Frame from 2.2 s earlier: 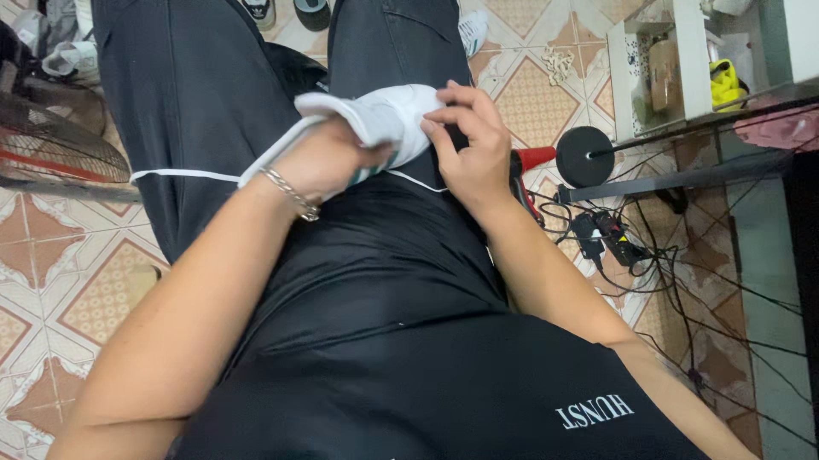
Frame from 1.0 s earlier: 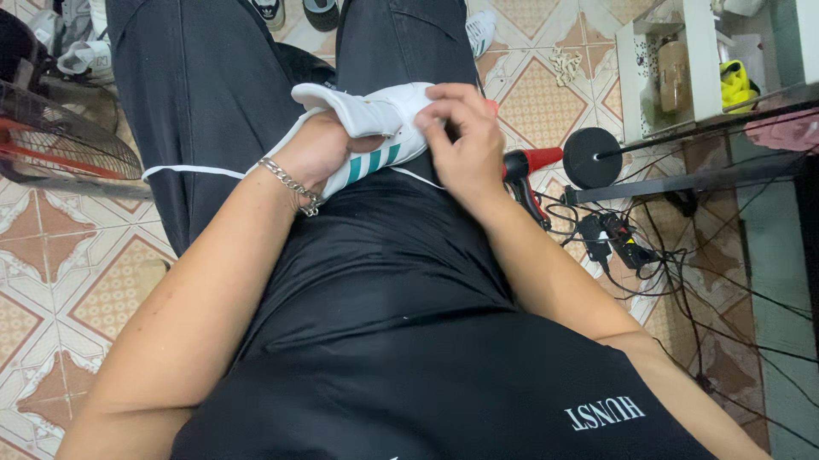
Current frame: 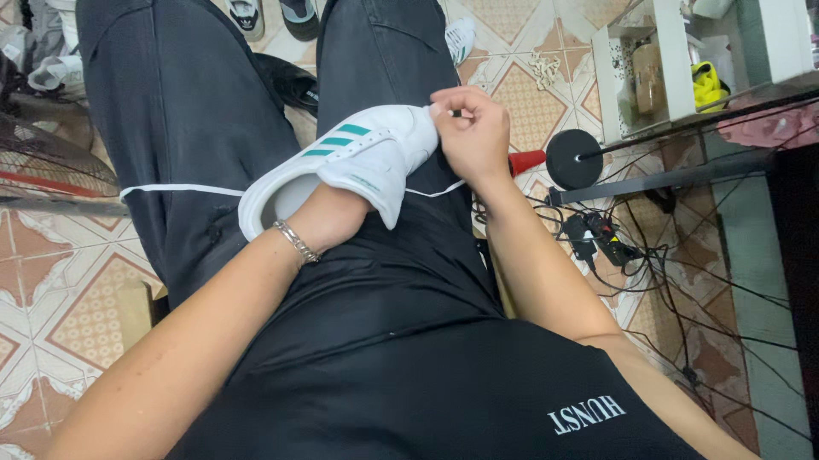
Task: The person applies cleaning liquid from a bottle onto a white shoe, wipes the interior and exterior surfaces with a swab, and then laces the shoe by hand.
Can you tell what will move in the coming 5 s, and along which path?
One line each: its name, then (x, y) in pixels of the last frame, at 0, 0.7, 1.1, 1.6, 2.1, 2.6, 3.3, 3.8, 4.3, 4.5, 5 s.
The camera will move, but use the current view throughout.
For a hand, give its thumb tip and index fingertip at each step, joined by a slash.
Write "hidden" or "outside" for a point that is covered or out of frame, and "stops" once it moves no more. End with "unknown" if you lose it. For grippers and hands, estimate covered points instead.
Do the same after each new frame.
white sneaker with green stripes: (348, 160) (345, 162) (357, 148) (348, 147) (348, 146) (347, 166) (334, 174) (324, 127) (324, 126) (323, 132) (324, 140)
small white cotton swab: (434, 110) (419, 106) (417, 125) (422, 115) (426, 105) (433, 109) (379, 123) (458, 83) (389, 106) (365, 113) (369, 117)
left hand: (397, 187)/(399, 156) (403, 191)/(403, 161) (377, 172)/(378, 145) (362, 147)/(363, 121) (364, 148)/(362, 118) (378, 195)/(379, 174) (375, 195)/(370, 195) (318, 108)/(291, 106) (311, 104)/(293, 108) (321, 112)/(297, 114) (322, 120)/(298, 122)
right hand: (438, 110)/(433, 113) (426, 102)/(424, 104) (417, 125)/(417, 126) (415, 120)/(416, 120) (428, 103)/(427, 106) (443, 101)/(443, 99) (387, 123)/(383, 120) (463, 84)/(472, 83) (391, 105)/(394, 104) (369, 112)/(370, 115) (372, 114)/(376, 121)

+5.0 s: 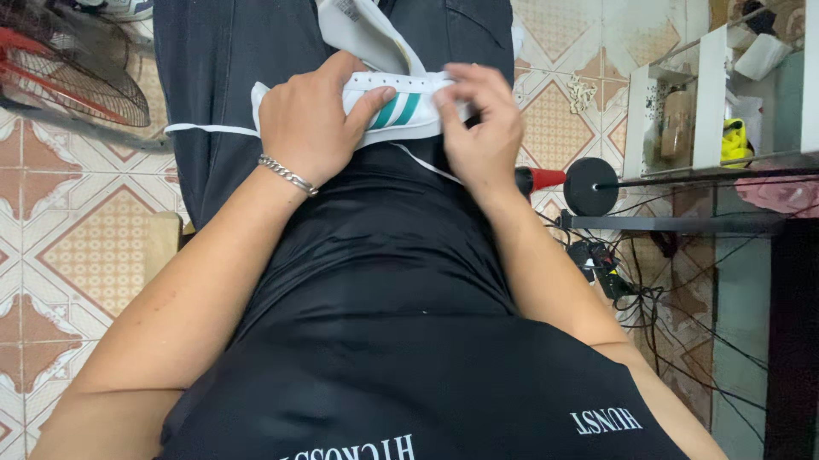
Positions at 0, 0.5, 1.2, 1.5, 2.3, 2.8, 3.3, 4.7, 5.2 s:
white sneaker with green stripes: (384, 109) (383, 99) (380, 88) (378, 88) (388, 98) (409, 108) (428, 120) (441, 119) (458, 111)
small white cotton swab: (436, 95) (455, 95) hidden hidden (422, 117) (438, 126) (447, 137) (470, 138) (482, 155)
left hand: (390, 88)/(361, 85) (386, 72)/(359, 74) (380, 58)/(357, 62) (378, 55)/(359, 60) (400, 145)/(316, 54) (418, 158)/(356, 104) (424, 185)/(392, 135) (434, 177)/(403, 137) (471, 162)/(430, 119)
right hand: (440, 92)/(442, 100) (460, 95)/(462, 99) (434, 94)/(435, 96) (455, 86)/(455, 89) (424, 116)/(429, 125) (439, 129)/(441, 148) (455, 129)/(456, 146) (480, 138)/(476, 147) (488, 142)/(482, 160)

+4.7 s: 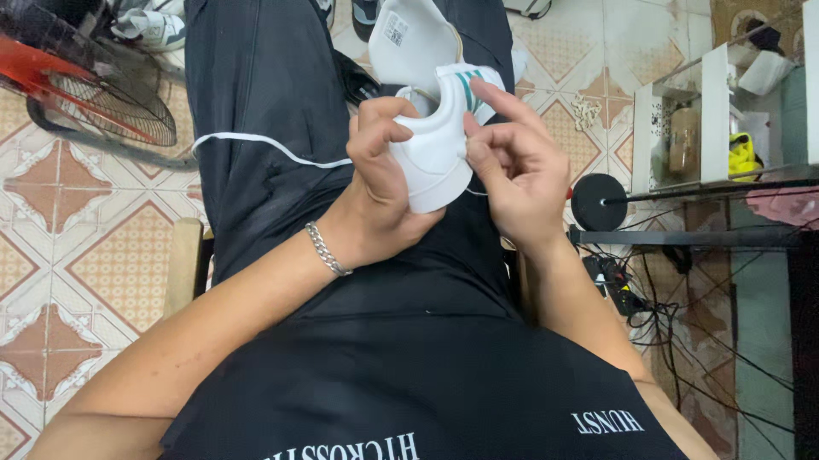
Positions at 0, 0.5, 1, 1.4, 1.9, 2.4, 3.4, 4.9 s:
white sneaker with green stripes: (438, 128) (452, 119) (528, 81) (559, 70) (569, 58) (498, 84) (408, 115) (390, 127)
small white cotton swab: (465, 144) (475, 159) (500, 145) (553, 123) (599, 111) (648, 99) (477, 112) (442, 123)
left hand: (434, 182)/(403, 143) (466, 166)/(426, 126) (552, 133)/(511, 63) (600, 121)/(550, 36) (602, 100)/(590, 37) (531, 144)/(591, 63) (379, 182)/(400, 80) (355, 189)/(345, 122)
right hand: (473, 144)/(471, 153) (480, 146)/(476, 164) (511, 141)/(517, 158) (567, 108)/(571, 114) (569, 113)/(567, 133) (659, 91)/(655, 96) (480, 112)/(477, 117) (449, 119)/(451, 127)

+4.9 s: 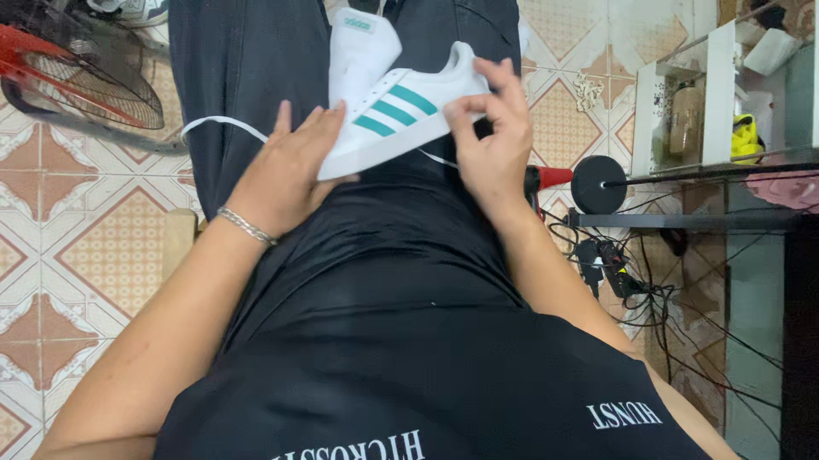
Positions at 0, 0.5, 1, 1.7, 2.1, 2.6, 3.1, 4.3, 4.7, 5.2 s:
white sneaker with green stripes: (390, 112) (416, 118) (427, 120) (426, 122) (433, 122) (437, 138) (437, 129) (472, 120) (547, 125) (556, 87)
small white cotton swab: (445, 109) (455, 128) (433, 152) (452, 140) (432, 167) (457, 165) (453, 175) (497, 149) (558, 148) (590, 129)
left hand: (354, 178)/(343, 107) (377, 174)/(396, 131) (351, 197)/(411, 141) (388, 180)/(416, 139) (389, 181)/(377, 111) (424, 180)/(371, 139) (429, 163)/(347, 89) (474, 154)/(424, 72) (565, 135)/outside (574, 132)/outside
right hand: (452, 104)/(455, 113) (461, 122)/(458, 130) (437, 147)/(437, 158) (457, 134)/(457, 144) (432, 159)/(435, 169) (463, 159)/(467, 169) (455, 166)/(459, 176) (502, 144)/(498, 160) (568, 135)/(559, 158) (608, 118)/(595, 135)

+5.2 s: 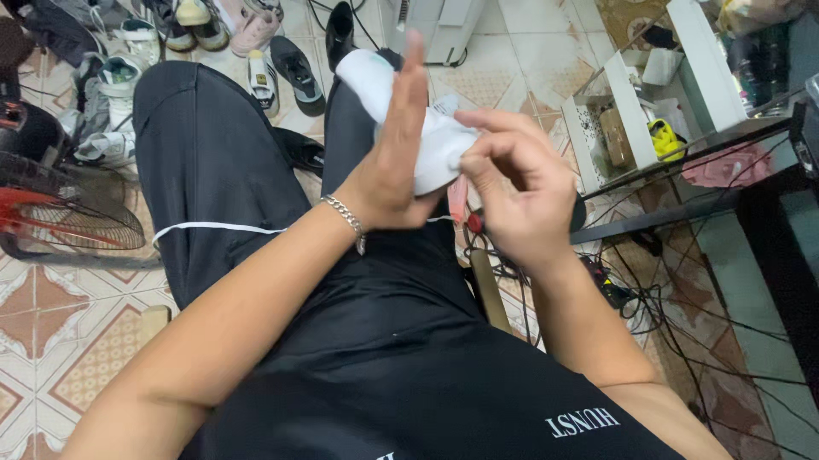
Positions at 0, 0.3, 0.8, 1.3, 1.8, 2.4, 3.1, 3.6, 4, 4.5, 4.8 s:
white sneaker with green stripes: (429, 138) (435, 145) (423, 178) (422, 183) (417, 184) (421, 181) (405, 165) (116, 168) (105, 167) (157, 170) (140, 193)
white shoelace: (262, 230) (262, 230) (262, 230) (262, 230) (262, 230) (262, 230) (262, 230) (269, 232) (284, 179) (320, 161) (250, 185)
small white cotton swab: (457, 162) (512, 130) (490, 162) (491, 167) (502, 166) (502, 173) (523, 118) hidden hidden hidden hidden
left hand: (464, 167)/(421, 72) (457, 192)/(471, 109) (443, 207)/(459, 148) (443, 213)/(454, 160) (438, 206)/(461, 161) (441, 205)/(463, 163) (387, 215)/(356, 176) (157, 224)/(86, 181) (190, 220)/(120, 189) (241, 245)/(235, 206) (219, 229)/(217, 200)
right hand: (464, 152)/(464, 165) (524, 125)/(521, 135) (492, 156)/(490, 167) (499, 156)/(496, 176) (509, 159)/(512, 175) (513, 165)/(515, 181) (539, 112)/(542, 121) (281, 236)/(263, 204) (336, 173)/(335, 175) (264, 205)/(285, 184) (234, 206)/(233, 163)

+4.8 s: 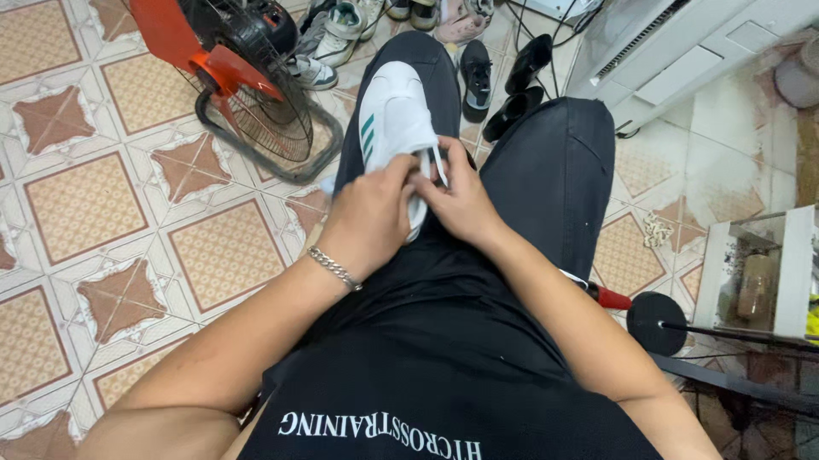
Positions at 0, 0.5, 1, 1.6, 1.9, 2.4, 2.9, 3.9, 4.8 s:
white sneaker with green stripes: (394, 138) (395, 160) (384, 154) (384, 154) (377, 157) (368, 152) (368, 155) (373, 157) (382, 156)
white shoelace: (440, 166) (447, 183) (494, 186) (455, 49) (383, 76) (393, 82) (482, 185) (411, 90) (401, 111)
left hand: (407, 191)/(415, 167) (403, 191)/(411, 198) (465, 195)/(485, 198) (365, 113)/(365, 102) (384, 102)/(377, 99) (389, 106)/(381, 104) (383, 104)/(372, 108) (385, 111)/(376, 115) (384, 126)/(386, 127)
right hand: (415, 176)/(429, 140) (436, 199)/(427, 167) (521, 175)/(506, 185) (563, 17)/(543, 7) (424, 107)/(418, 98) (395, 134)/(394, 127) (379, 109)/(391, 127) (386, 119)/(393, 132) (402, 132)/(401, 126)

